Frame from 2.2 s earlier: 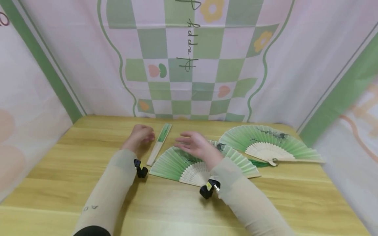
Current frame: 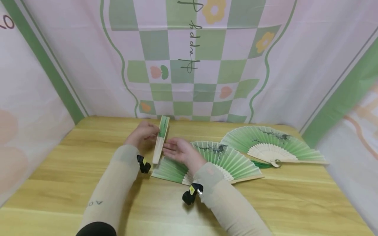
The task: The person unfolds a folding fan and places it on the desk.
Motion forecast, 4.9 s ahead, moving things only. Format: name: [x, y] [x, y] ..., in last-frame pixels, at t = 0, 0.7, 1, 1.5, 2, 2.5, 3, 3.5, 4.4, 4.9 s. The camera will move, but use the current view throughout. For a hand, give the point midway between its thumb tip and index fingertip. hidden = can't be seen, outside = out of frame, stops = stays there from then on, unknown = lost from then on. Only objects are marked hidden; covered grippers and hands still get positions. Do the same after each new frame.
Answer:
green folding fan: [161, 139] [171, 144] [173, 146] [179, 151] [182, 152] [184, 150] [186, 148] [189, 145] [196, 141] [198, 138]
left hand: [167, 132] [177, 137] [179, 135] [184, 140] [185, 143] [183, 143] [184, 141] [185, 140] [187, 136] [186, 136]
right hand: [175, 140] [181, 143] [183, 145] [188, 151] [191, 154] [196, 152] [199, 149] [205, 146] [214, 141] [220, 140]

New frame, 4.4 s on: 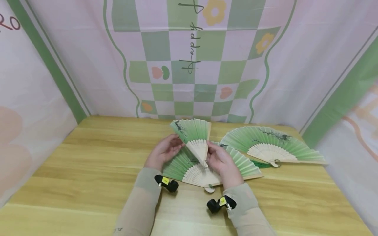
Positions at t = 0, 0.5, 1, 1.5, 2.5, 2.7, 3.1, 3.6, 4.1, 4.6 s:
green folding fan: [196, 140] [198, 137] [200, 136] [202, 134] [204, 132] [205, 132] [206, 132] [207, 131] [206, 130] [200, 130]
left hand: [187, 136] [186, 136] [185, 135] [185, 135] [183, 134] [183, 134] [182, 135] [182, 137] [181, 138] [174, 135]
right hand: [214, 141] [220, 139] [224, 139] [227, 138] [235, 139] [235, 139] [237, 140] stops

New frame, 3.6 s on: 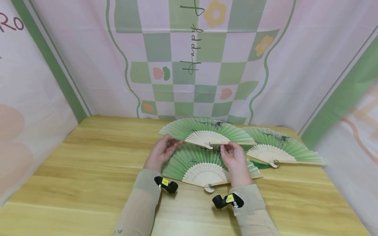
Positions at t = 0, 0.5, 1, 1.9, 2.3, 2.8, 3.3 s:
green folding fan: [207, 131] [206, 130] [200, 130] [172, 125] [155, 126] [141, 129] [131, 136]
left hand: [182, 137] [181, 138] [174, 135] [145, 135] [130, 139] [115, 142] [106, 147]
right hand: [238, 141] [238, 140] [239, 140] [218, 134] [199, 131] [187, 135] [177, 137]

